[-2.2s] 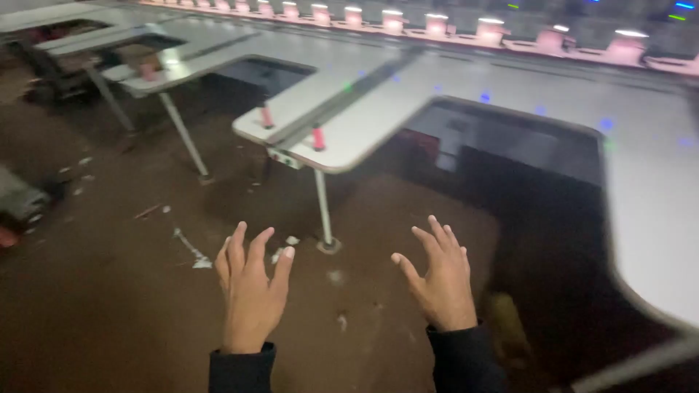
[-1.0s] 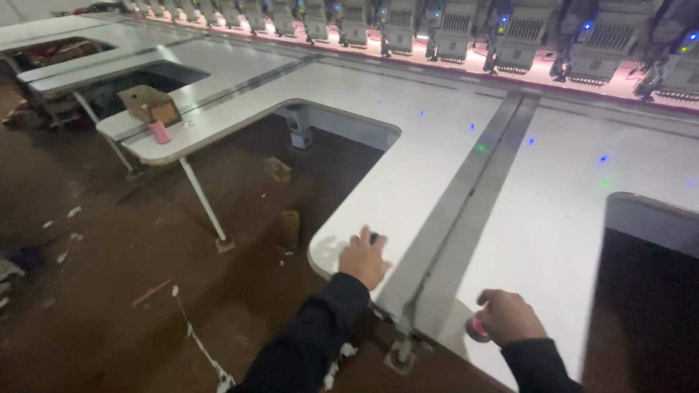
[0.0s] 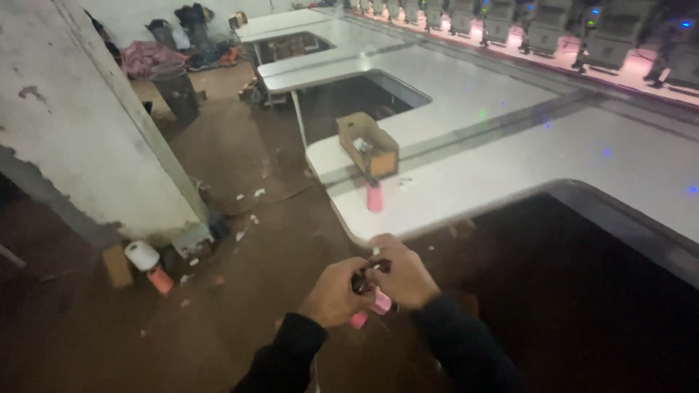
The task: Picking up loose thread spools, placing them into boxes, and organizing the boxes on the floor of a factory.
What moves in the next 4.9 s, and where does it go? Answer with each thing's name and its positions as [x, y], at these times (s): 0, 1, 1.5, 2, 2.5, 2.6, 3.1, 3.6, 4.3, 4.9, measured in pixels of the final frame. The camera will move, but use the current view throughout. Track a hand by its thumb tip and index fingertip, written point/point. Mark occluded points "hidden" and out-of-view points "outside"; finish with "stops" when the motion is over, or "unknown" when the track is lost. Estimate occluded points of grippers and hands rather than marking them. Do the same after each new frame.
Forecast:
slim pink thread spool: [377, 299] [291, 192] [176, 219] hidden hidden hidden hidden [34, 341] [95, 161] [166, 117]
bright pink thread spool: [358, 317] [72, 380] [72, 380] [72, 380] [72, 380] [72, 380] [78, 367] outside [58, 87] [146, 68]
thick light pink thread spool: [375, 195] [337, 193] [189, 207] outside outside outside outside [38, 323] [106, 143] [189, 102]
left hand: [370, 294]/[373, 285] [287, 181]/[292, 176] [197, 223]/[190, 217] [6, 326]/outside outside outside outside [39, 310]/[33, 322] [107, 131]/[109, 141] [183, 91]/[182, 101]
right hand: [374, 273]/[370, 271] [342, 189]/[344, 187] [182, 217]/[187, 200] [94, 317]/[92, 303] [169, 392]/outside outside [152, 389]/[156, 390] [81, 306]/[76, 301] [131, 139]/[127, 151] [179, 111]/[189, 103]

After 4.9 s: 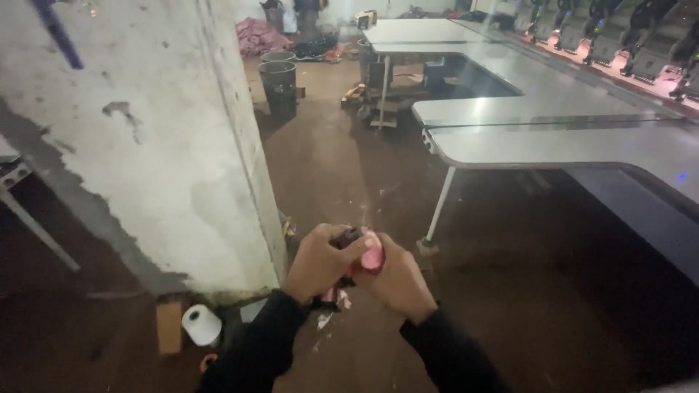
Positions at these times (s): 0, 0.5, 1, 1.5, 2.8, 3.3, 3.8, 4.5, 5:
slim pink thread spool: [328, 294] [348, 133] [358, 74] [346, 46] [317, 9] [318, 3] hidden hidden hidden
bright pink thread spool: [352, 249] [360, 111] [371, 51] [356, 26] [323, 0] outside [326, 4] [337, 56] [339, 68]
thick light pink thread spool: [371, 252] [389, 145] [381, 86] [364, 58] [336, 22] [338, 18] [343, 28] [352, 86] [353, 84]
left hand: [376, 242]/[358, 246] [366, 132]/[354, 109] [366, 77]/[356, 73] [355, 59]/[349, 54] [327, 19]/[323, 20] [328, 15]/[326, 16] [333, 20]/[331, 21] [341, 65]/[340, 66] [343, 75]/[342, 75]
right hand: [349, 271]/[365, 242] [378, 153]/[391, 145] [374, 92]/[382, 86] [358, 62]/[365, 60] [330, 25]/[334, 23] [333, 21]/[338, 21] [338, 29]/[344, 29] [351, 87]/[352, 86] [351, 84]/[351, 83]

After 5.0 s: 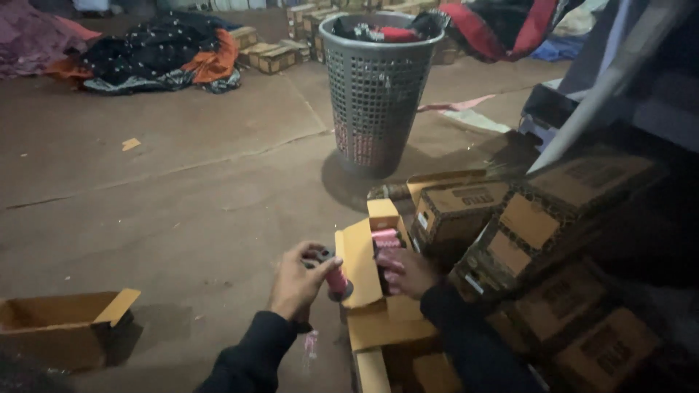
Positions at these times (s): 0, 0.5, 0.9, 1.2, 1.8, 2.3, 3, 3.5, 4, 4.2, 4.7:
slim pink thread spool: hidden [339, 305] [348, 313] [383, 286] [389, 273] [388, 273] [400, 289] stops
bright pink thread spool: [334, 277] [393, 280] [395, 271] [395, 271] [395, 271] [395, 271] [395, 271] [395, 271] [403, 279] [397, 269] [394, 272]
left hand: [341, 260]/[325, 248] [337, 271]/[336, 272] [336, 290]/[331, 273] [356, 278]/[335, 271] [342, 282]/[336, 284] [342, 281]/[337, 281] [349, 286]/[346, 286] [365, 299]/[360, 302] [357, 297]/[354, 301] [361, 299]/[357, 301] [366, 299]/[362, 301]
right hand: [383, 277]/[373, 261] [391, 298]/[391, 276] [367, 295]/[360, 288] [383, 287]/[377, 279] [408, 275]/[401, 256] [394, 290]/[391, 262] [415, 343]/[407, 330] [400, 375]/[396, 368] [409, 286]/[405, 277] [411, 275]/[402, 255] [407, 344]/[403, 339]

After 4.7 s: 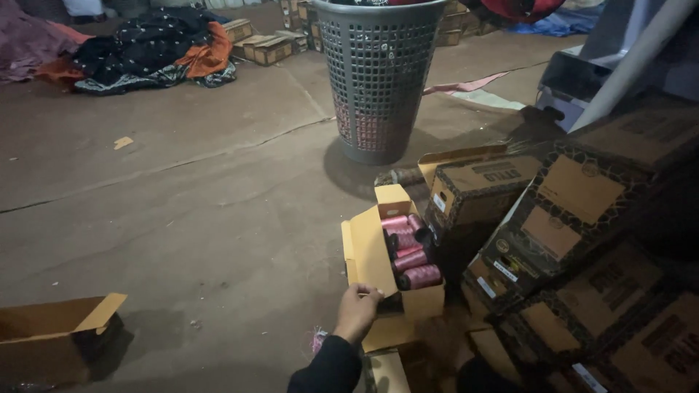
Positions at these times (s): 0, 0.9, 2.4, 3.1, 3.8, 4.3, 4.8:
empty open cardboard box: [421, 369] [337, 278] outside hidden hidden hidden hidden
left hand: [380, 291]/[376, 293] [254, 230]/[245, 223] outside outside outside outside outside
right hand: [426, 339]/[422, 333] [370, 254]/[369, 244] outside outside outside outside outside

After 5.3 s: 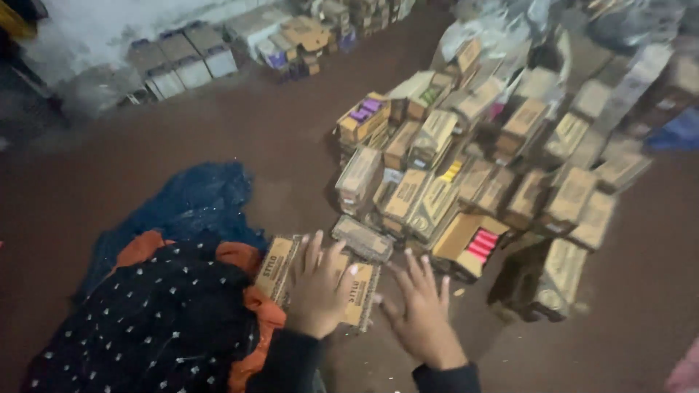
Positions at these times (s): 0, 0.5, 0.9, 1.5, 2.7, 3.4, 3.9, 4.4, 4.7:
closed STYLO thread box: [359, 295] [359, 295] [359, 295] [357, 287] [355, 288] [355, 289] [369, 300] [402, 319] [426, 311]
left hand: [352, 269]/[346, 246] [356, 265]/[352, 246] [366, 277]/[354, 259] [368, 283]/[366, 263] [372, 287]/[373, 274] [372, 281]/[366, 268] [377, 293]/[370, 265] [384, 335]/[386, 327] [418, 310]/[417, 293]
right hand: [378, 296]/[384, 267] [370, 283]/[371, 265] [363, 305]/[370, 297] [351, 302]/[366, 289] [369, 306]/[365, 302] [363, 298]/[366, 291] [377, 308]/[384, 306] [411, 317]/[425, 319] [421, 317]/[433, 328]

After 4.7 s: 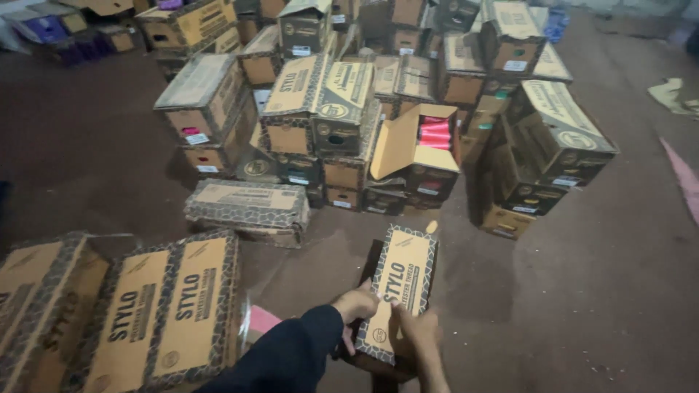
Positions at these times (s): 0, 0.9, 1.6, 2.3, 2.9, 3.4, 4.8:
closed STYLO thread box: [398, 293] [464, 258] [480, 255] [473, 241] [464, 218] [468, 174] [468, 174]
left hand: [384, 300]/[370, 276] [443, 270]/[436, 250] [464, 270]/[453, 245] [455, 262]/[453, 241] [460, 243]/[461, 211] [455, 234]/[455, 208] [532, 201]/[517, 173]
right hand: [395, 303]/[420, 314] [428, 304]/[470, 283] [460, 304]/[495, 282] [447, 284]/[483, 269] [468, 245]/[467, 250] [479, 206]/[469, 213] [569, 159]/[591, 163]

